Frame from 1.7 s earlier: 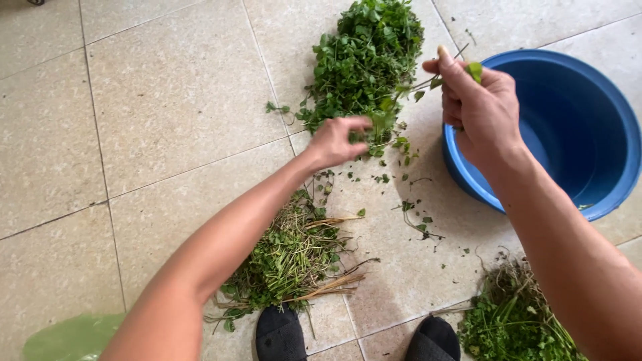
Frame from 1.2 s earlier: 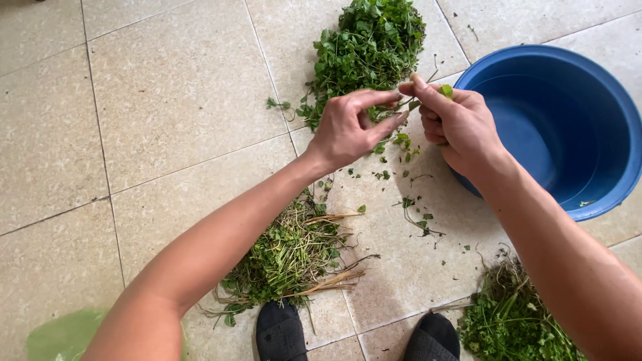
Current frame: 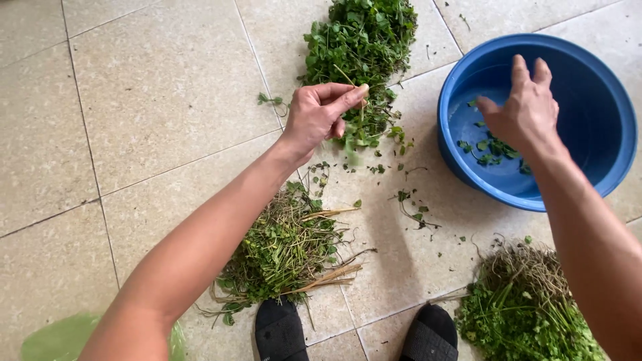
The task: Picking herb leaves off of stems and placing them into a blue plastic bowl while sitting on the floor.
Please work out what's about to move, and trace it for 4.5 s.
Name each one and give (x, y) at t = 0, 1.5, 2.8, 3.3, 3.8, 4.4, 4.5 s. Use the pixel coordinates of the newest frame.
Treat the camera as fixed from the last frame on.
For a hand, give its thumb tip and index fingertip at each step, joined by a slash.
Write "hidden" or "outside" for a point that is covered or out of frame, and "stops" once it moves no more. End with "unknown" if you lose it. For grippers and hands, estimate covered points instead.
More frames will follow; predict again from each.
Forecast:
herb sprig: (361, 104) (365, 117) (360, 104) (366, 109) (362, 99) hidden hidden
left hand: (362, 92)/(364, 96) (363, 94)/(365, 104) (358, 101)/(354, 89) (360, 99)/(358, 92) (348, 87)/(347, 81) (346, 202)/(337, 206) (314, 237)/(304, 235)
right hand: (482, 100)/(511, 60) (371, 120)/(367, 123) (373, 112)/(363, 124) (372, 113)/(371, 117) (375, 106)/(357, 113) (414, 94)/(408, 105) (430, 85)/(425, 98)

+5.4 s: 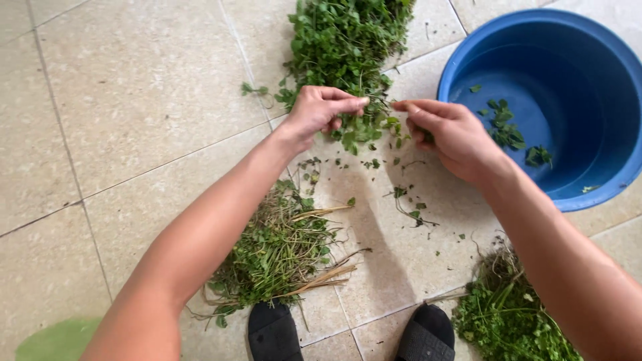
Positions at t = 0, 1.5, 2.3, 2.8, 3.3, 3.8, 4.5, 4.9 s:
herb sprig: hidden hidden hidden hidden (358, 98) (370, 116) (371, 121) (366, 105)
handful of herb leaves: (425, 134) (400, 120) (418, 126) (428, 129) (427, 141) (410, 116) (406, 114) (401, 119)
left hand: (363, 104)/(359, 108) (366, 91)/(364, 85) (362, 89)/(356, 90) (314, 162)/(303, 168) (343, 92)/(350, 96) (356, 97)/(362, 95) (367, 98)/(368, 99) (356, 90)/(358, 89)
right hand: (413, 107)/(395, 107) (371, 113)/(368, 113) (382, 110)/(376, 120) (424, 96)/(417, 110) (418, 109)/(408, 119) (384, 106)/(372, 101) (378, 104)/(378, 110) (371, 112)/(361, 97)

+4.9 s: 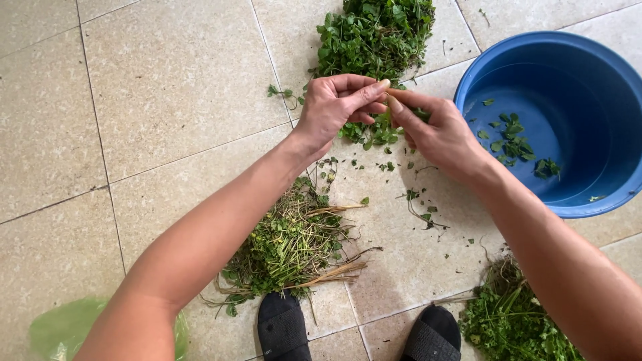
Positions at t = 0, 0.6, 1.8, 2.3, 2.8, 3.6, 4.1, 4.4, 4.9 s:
herb sprig: hidden hidden (378, 107) (380, 105) (380, 112) (391, 127) (372, 114) (374, 113) hidden
handful of herb leaves: (421, 114) (432, 124) (436, 131) (424, 127) (413, 129) (428, 114) (424, 127) (412, 135) (444, 131)
left hand: (377, 85)/(379, 85) (337, 184)/(333, 193) (374, 115)/(370, 123) (378, 104)/(377, 114) (378, 114)/(379, 122) (388, 132)/(386, 139) (375, 110)/(367, 124) (381, 108)/(372, 120) (316, 208)/(297, 201)
right hand: (392, 107)/(382, 92) (424, 95)/(413, 107) (410, 122)/(397, 130) (407, 121)/(408, 126) (383, 129)/(383, 128) (404, 98)/(388, 104) (397, 129)/(388, 127) (383, 135)/(383, 128) (435, 103)/(427, 118)

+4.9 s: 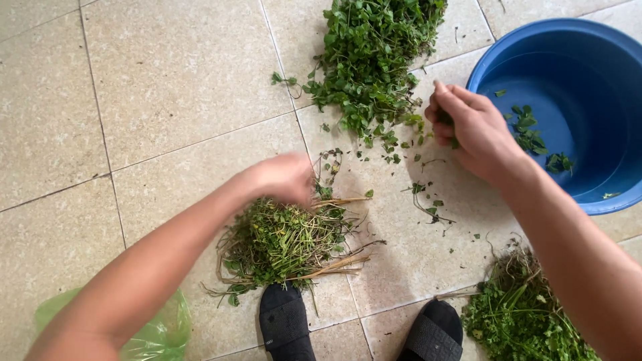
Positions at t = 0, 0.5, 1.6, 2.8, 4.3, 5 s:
herb sprig: hidden (395, 122) (380, 104) (376, 97) (372, 104) (391, 114)
handful of herb leaves: (446, 120) (449, 115) (416, 125) (420, 110) (416, 104) (430, 112)
left hand: (315, 201)/(295, 194) (371, 131)/(369, 141) (375, 93)/(379, 102) (371, 78)/(363, 89) (372, 114)/(378, 121) (378, 113)/(390, 121)
right hand: (437, 91)/(429, 107) (422, 104)/(407, 113) (390, 121)/(387, 115) (388, 104)/(379, 117) (386, 110)/(380, 96) (396, 109)/(379, 105)

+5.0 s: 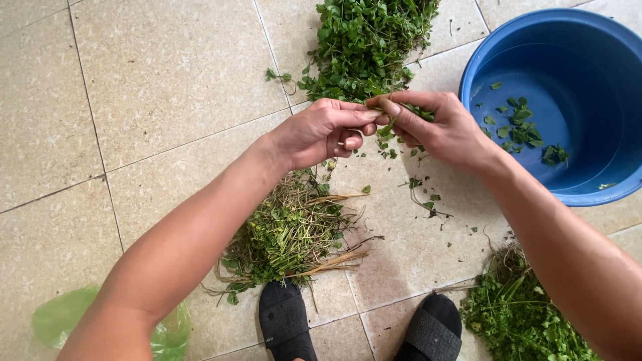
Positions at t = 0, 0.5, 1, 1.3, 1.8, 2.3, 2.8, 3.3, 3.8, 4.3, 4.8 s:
herb sprig: (383, 115) (447, 78) (469, 93) (467, 90) hidden hidden hidden hidden hidden hidden hidden
herb sprig: hidden hidden hidden hidden hidden (398, 120) (381, 123) (397, 121) hidden hidden hidden
small herb sprig: hidden hidden hidden hidden hidden hidden hidden hidden hidden (363, 154) (358, 120)
handful of herb leaves: (420, 112) (450, 113) (495, 112) (496, 106) (486, 112) (444, 109) (415, 106) (428, 107) (484, 160) (491, 147) (491, 147)
left hand: (371, 114)/(382, 122) (433, 83)/(436, 93) (450, 91)/(451, 105) (450, 93)/(451, 109) (410, 93)/(398, 101) (307, 202)/(281, 205) (358, 134)/(356, 136) (385, 119)/(394, 113) (334, 126)/(336, 125) (326, 145)/(329, 145) (359, 111)/(360, 118)
right hand: (388, 110)/(371, 107) (452, 75)/(444, 85) (476, 103)/(454, 80) (464, 100)/(456, 101) (451, 111)/(450, 130) (393, 122)/(397, 120) (394, 118)/(407, 116) (400, 105)/(394, 104) (458, 111)/(469, 91) (368, 144)/(373, 152) (361, 124)/(362, 122)

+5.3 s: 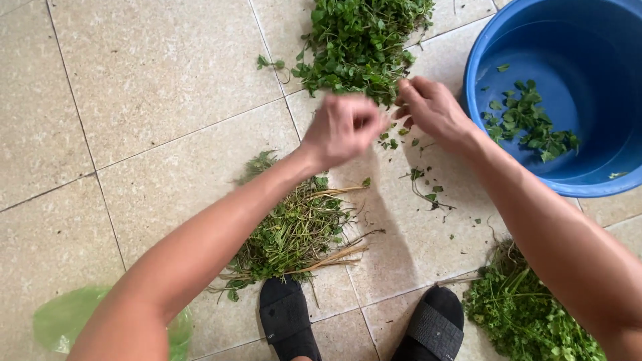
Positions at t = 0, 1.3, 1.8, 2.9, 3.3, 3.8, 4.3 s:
small herb sprig: hidden (368, 127) (363, 141) hidden hidden hidden hidden
herb sprig: hidden hidden hidden (371, 80) (386, 82) (396, 95) (375, 83)
left hand: (382, 124)/(366, 135) (358, 117)/(365, 119) (362, 135)/(359, 148) (360, 79)/(359, 79) (384, 89)/(375, 60) (400, 100)/(399, 98) (381, 75)/(374, 81)
right hand: (401, 85)/(397, 100) (373, 129)/(373, 130) (375, 140)/(376, 141) (411, 128)/(398, 129) (417, 84)/(403, 82) (404, 84)/(399, 79) (428, 80)/(410, 84)

